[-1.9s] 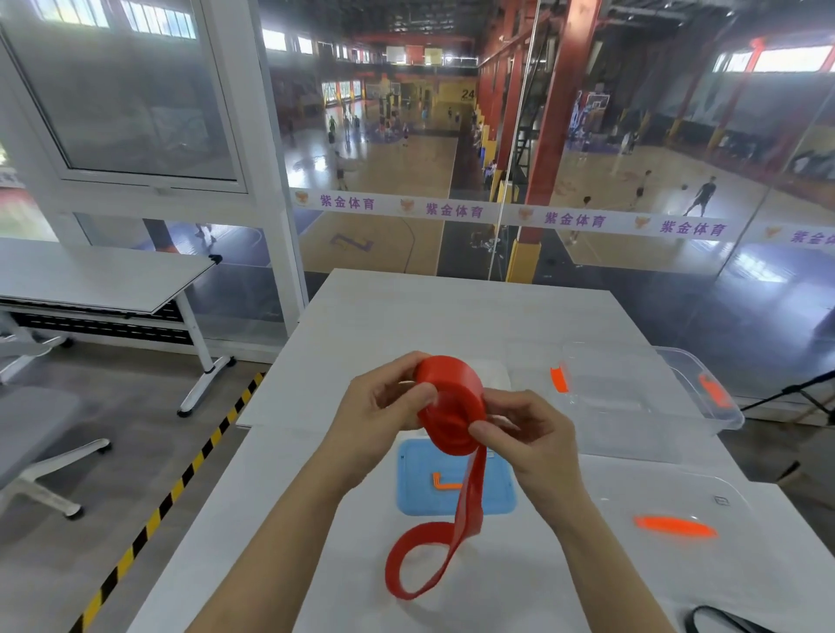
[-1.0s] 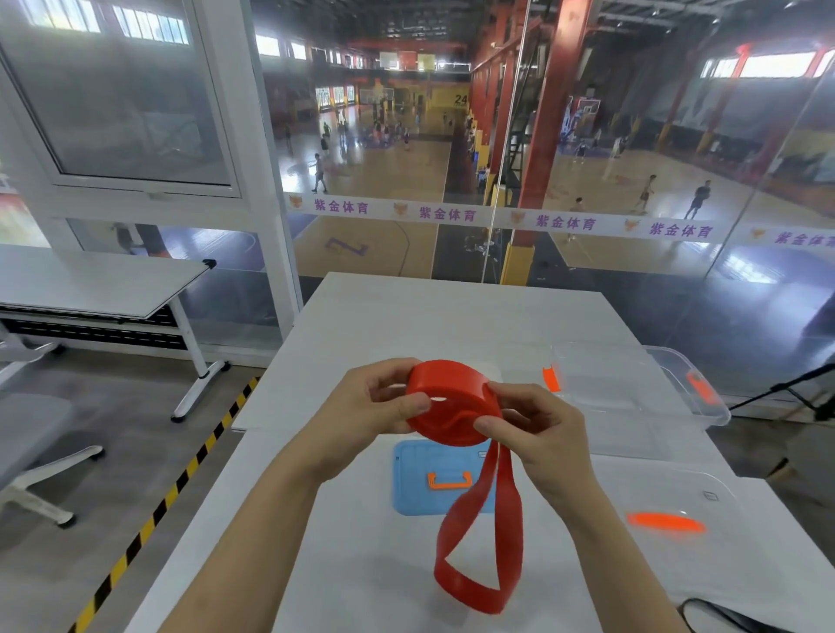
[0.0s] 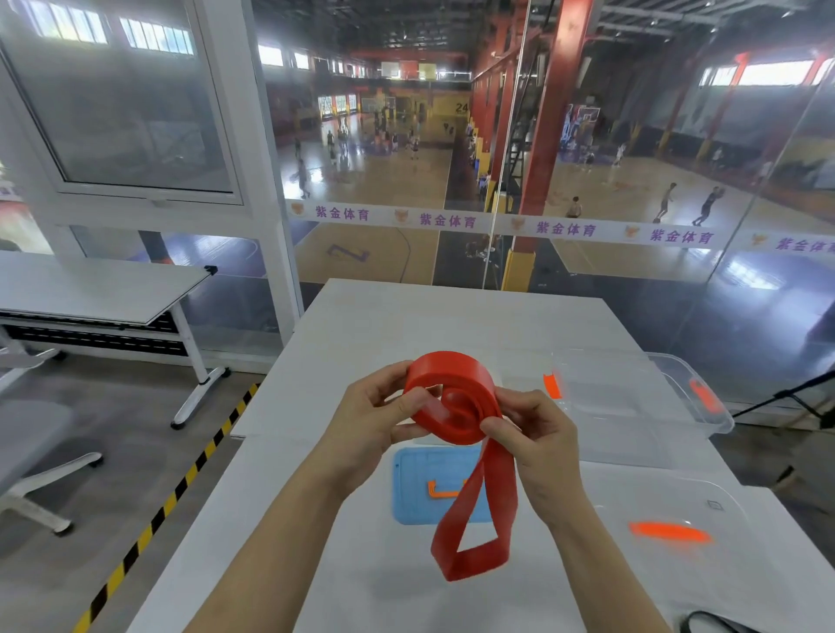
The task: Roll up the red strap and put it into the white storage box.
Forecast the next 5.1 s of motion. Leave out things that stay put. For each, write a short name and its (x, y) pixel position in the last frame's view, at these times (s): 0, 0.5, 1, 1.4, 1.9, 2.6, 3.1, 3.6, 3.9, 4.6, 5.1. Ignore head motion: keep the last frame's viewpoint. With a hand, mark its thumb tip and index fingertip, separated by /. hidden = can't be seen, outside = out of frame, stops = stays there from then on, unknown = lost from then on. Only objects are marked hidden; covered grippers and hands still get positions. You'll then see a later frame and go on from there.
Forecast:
red strap: (455, 415) (445, 433) (446, 429) (450, 453) (453, 442) (453, 448) (455, 464) (459, 446) (458, 426) (443, 443) (443, 439)
left hand: (429, 390)/(435, 369) (438, 417)/(439, 382) (428, 407)/(428, 392) (439, 442)/(444, 407) (430, 434)/(435, 404) (435, 430)/(443, 400) (447, 450)/(453, 429) (439, 427)/(441, 401) (422, 399)/(428, 374) (437, 437)/(443, 405) (427, 431)/(431, 399)
right hand: (484, 424)/(495, 403) (459, 425)/(470, 399) (465, 428)/(479, 393) (457, 440)/(474, 408) (470, 461)/(474, 424) (471, 467)/(468, 420) (458, 469)/(455, 431) (472, 456)/(478, 413) (483, 443)/(482, 405) (458, 451)/(458, 407) (476, 445)/(476, 412)

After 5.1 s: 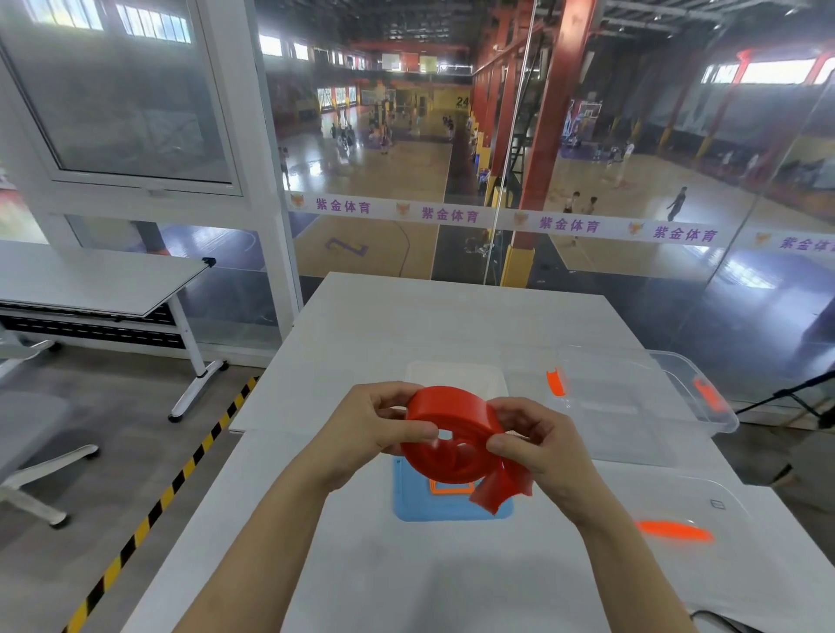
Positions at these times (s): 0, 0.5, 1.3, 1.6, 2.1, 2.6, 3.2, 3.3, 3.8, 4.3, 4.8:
red strap: (453, 437) (456, 438) (453, 439) (455, 441) (454, 435) (456, 450) (438, 415) (432, 413) (424, 421) (431, 416) (444, 426)
left hand: (436, 429)/(440, 397) (440, 430)/(438, 396) (446, 414)/(456, 395) (445, 414)/(457, 398) (442, 407)/(452, 391) (452, 429)/(458, 400) (406, 392)/(414, 372) (400, 388)/(408, 372) (394, 397)/(403, 386) (403, 396)/(411, 379) (425, 405)/(429, 384)
right hand: (486, 444)/(487, 410) (485, 437)/(494, 414) (480, 442)/(481, 412) (484, 438)/(485, 416) (478, 441)/(485, 407) (473, 444)/(476, 417) (524, 437)/(500, 422) (529, 451)/(501, 421) (537, 416)/(538, 408) (500, 436)/(512, 425) (476, 431)/(480, 411)

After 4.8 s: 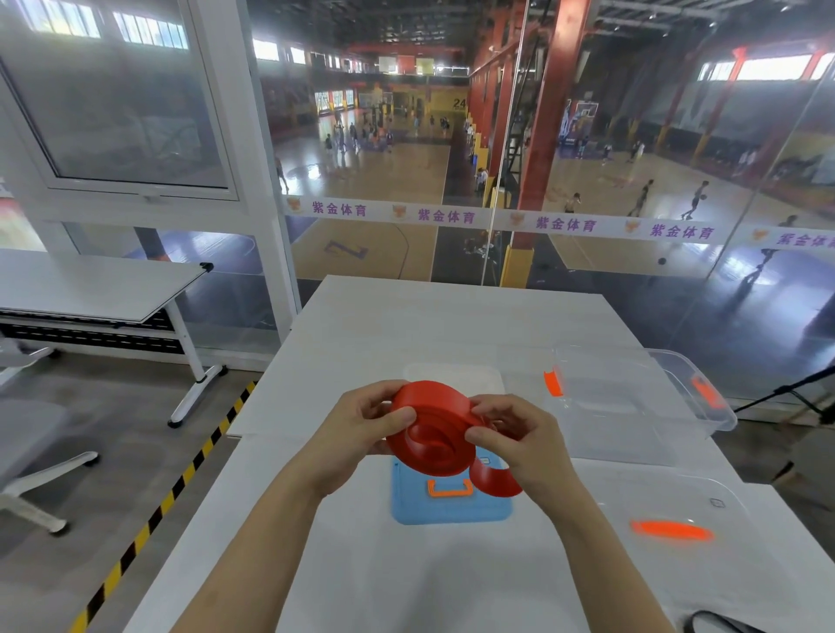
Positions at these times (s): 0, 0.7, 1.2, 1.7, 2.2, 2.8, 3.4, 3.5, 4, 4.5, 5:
red strap: (436, 429) (437, 427) (434, 409) (414, 465) (412, 453) (430, 426) (450, 391) (448, 393) (432, 416) (429, 424) (432, 411)
left hand: (416, 408)/(421, 387) (415, 417)/(418, 388) (404, 404)/(410, 390) (397, 459)/(406, 432) (371, 428)/(383, 414) (405, 399)/(411, 400) (416, 379)/(407, 372) (414, 385)/(402, 375) (442, 411)/(402, 377) (441, 413)/(404, 377) (437, 401)/(406, 373)
right hand: (468, 433)/(472, 413) (463, 426)/(471, 406) (463, 417)/(469, 397) (422, 456)/(425, 430) (438, 447)/(447, 437) (441, 419)/(451, 399) (463, 374)/(465, 374) (462, 377)/(464, 376) (443, 399)/(449, 402) (439, 407)/(446, 406) (453, 389)/(456, 390)

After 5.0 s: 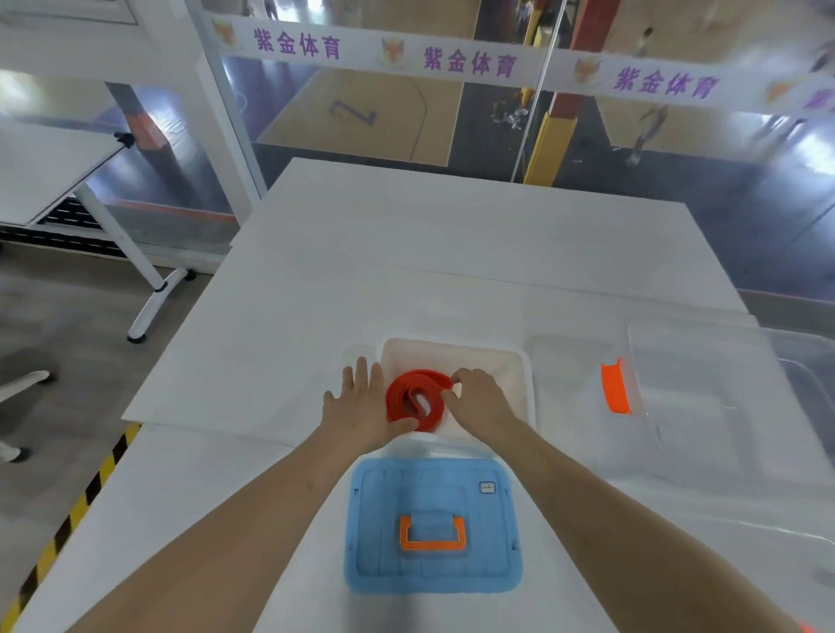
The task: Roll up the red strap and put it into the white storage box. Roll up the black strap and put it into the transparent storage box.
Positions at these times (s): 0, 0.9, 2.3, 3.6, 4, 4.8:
left hand: (419, 420)/(374, 359) outside outside outside outside unknown
right hand: (448, 390)/(454, 384) outside outside outside outside unknown

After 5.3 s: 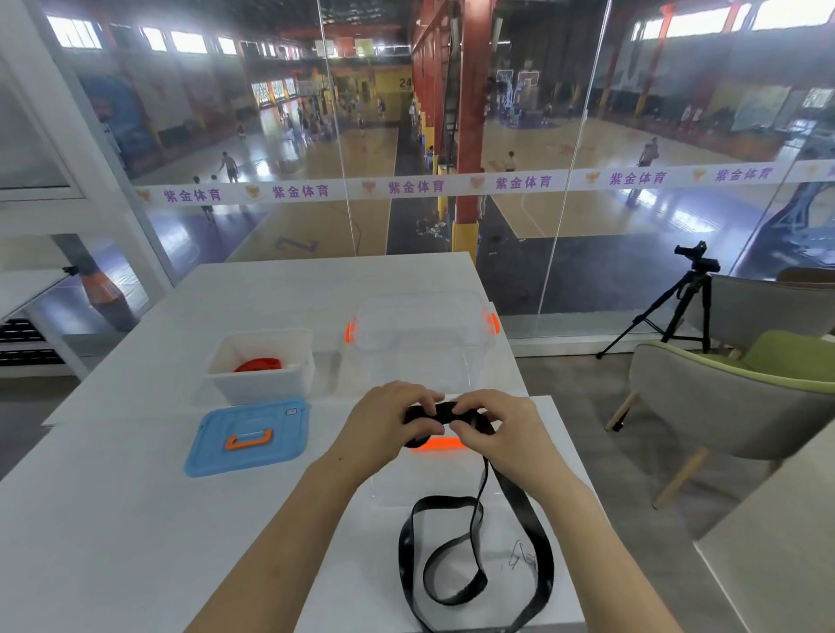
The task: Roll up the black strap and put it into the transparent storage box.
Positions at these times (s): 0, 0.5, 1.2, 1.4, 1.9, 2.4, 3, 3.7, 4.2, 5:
black strap: (472, 509) (465, 509) (457, 482) (460, 473) (466, 470) (464, 448) (466, 450) (465, 449) (467, 433) (466, 437)
left hand: (441, 425)/(431, 419) (437, 413)/(438, 396) (422, 383)/(430, 365) (422, 375)/(429, 360) (438, 407)/(436, 392) (438, 388)/(434, 370) (454, 415)/(462, 396) (446, 412)/(460, 396) (439, 407)/(443, 381) (446, 406)/(448, 390)
right hand: (457, 425)/(455, 414) (459, 430)/(463, 412) (466, 421)/(470, 404) (459, 421)/(466, 396) (477, 413)/(477, 396) (473, 412)/(479, 388) (469, 414)/(469, 397) (473, 419)/(472, 402) (483, 415)/(485, 394) (479, 417)/(490, 401)

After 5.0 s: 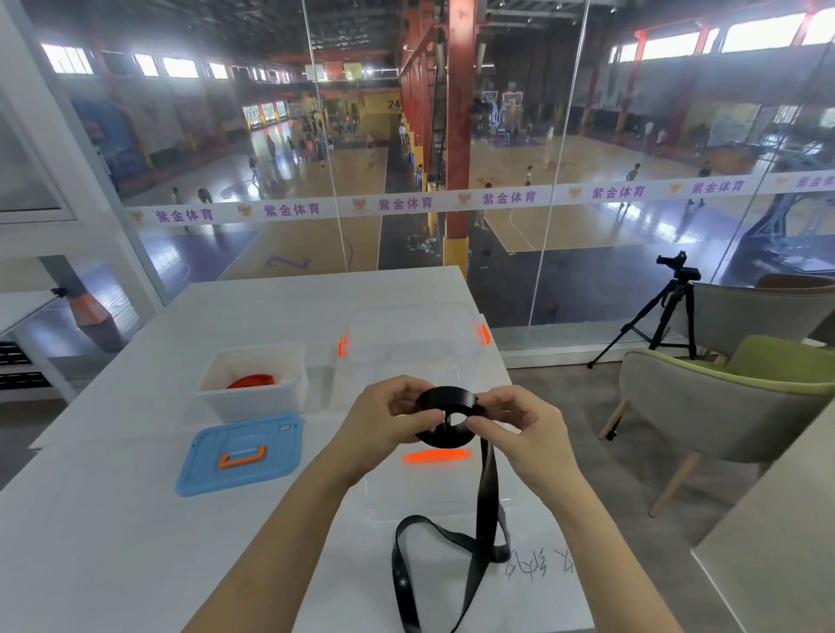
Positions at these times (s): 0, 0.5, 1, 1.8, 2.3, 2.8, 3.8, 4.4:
black strap: (457, 441) (459, 439) (457, 444) (457, 448) (462, 451) (461, 424) (458, 450) (463, 429)
left hand: (436, 412)/(438, 396) (435, 417)/(437, 401) (438, 417)/(448, 400) (438, 421)/(445, 403) (434, 438)/(442, 409) (438, 400)/(445, 381) (433, 431)/(441, 413) (440, 413)/(447, 395)
right hand: (469, 422)/(478, 405) (473, 420)/(488, 399) (469, 434)/(467, 401) (472, 449)/(466, 421) (480, 450)/(475, 422) (482, 429)/(479, 392) (469, 447)/(467, 424) (481, 432)/(477, 405)

